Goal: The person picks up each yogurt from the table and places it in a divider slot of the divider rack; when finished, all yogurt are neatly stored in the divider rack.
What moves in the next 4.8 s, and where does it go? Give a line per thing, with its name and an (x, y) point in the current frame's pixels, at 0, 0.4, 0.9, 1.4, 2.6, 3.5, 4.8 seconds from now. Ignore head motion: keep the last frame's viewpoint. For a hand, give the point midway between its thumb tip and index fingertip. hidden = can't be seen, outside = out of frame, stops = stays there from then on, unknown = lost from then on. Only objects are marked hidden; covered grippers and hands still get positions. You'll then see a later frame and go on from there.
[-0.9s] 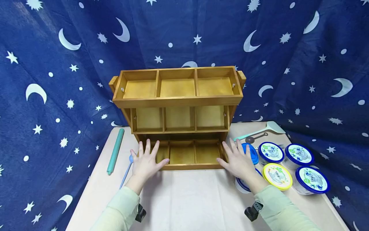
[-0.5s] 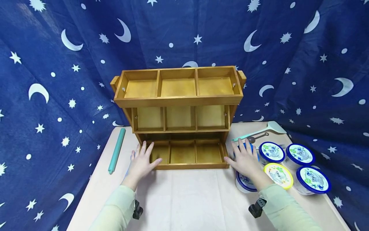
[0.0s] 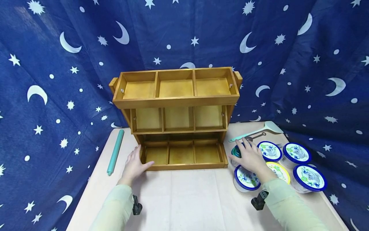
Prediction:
container with blue and teal lid: (239, 154) (239, 154) (239, 153) (239, 148) (212, 150) stops
right hand: (237, 148) (240, 147) (243, 151) (244, 145) (214, 149) (223, 149) (241, 176)

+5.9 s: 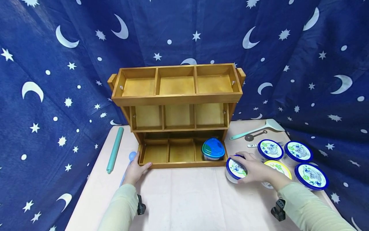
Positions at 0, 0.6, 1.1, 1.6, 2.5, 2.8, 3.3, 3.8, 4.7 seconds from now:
yogurt tub with blue-rimmed lid: (237, 169) (223, 171) (212, 170) (197, 164) (183, 151) (179, 149) stops
right hand: (238, 171) (223, 173) (212, 173) (196, 168) (183, 154) (179, 152) stops

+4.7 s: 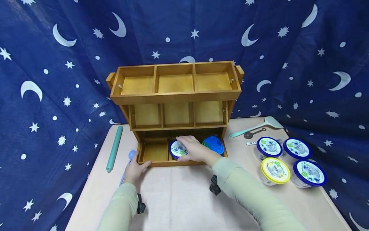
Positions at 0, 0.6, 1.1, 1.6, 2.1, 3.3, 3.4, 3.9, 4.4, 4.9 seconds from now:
yogurt tub with blue-rimmed lid: (269, 148) (269, 148) (269, 148) (269, 148) (269, 148) (267, 147) (267, 147) (263, 147) (260, 146) (253, 146)
right hand: (179, 150) (197, 148) (216, 144) (238, 138) (253, 136) (269, 144) (269, 144) (267, 145) (263, 145) (257, 145)

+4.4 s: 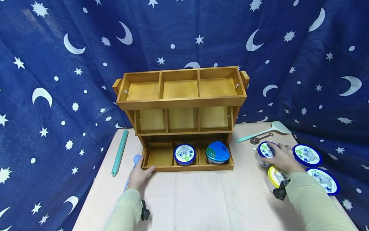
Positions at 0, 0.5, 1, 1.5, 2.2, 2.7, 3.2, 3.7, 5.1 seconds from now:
yogurt tub with blue-rimmed lid: (267, 153) (260, 152) (256, 147) (253, 148) (241, 151) (229, 150) (213, 151) (200, 152) (166, 154)
right hand: (270, 151) (264, 151) (261, 145) (257, 145) (243, 149) (230, 148) (215, 149) (200, 152) (166, 156)

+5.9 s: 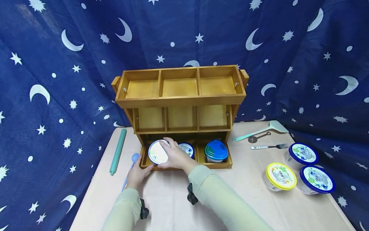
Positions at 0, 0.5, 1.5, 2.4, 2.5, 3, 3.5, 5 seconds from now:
right hand: (161, 155) (161, 155) (163, 151) (162, 154) (161, 155) (164, 156) (165, 156) (186, 147)

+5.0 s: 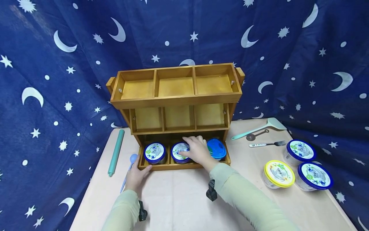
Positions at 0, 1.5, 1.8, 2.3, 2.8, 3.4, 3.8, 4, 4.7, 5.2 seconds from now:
yogurt tub with yellow-rimmed lid: (279, 175) (279, 175) (279, 175) (278, 175) (275, 173) (273, 172) (269, 167) (265, 163) (251, 142) (241, 130)
right hand: (184, 147) (252, 155) (266, 163) (271, 169) (269, 166) (272, 170) (271, 167) (269, 163) (257, 144) (247, 133)

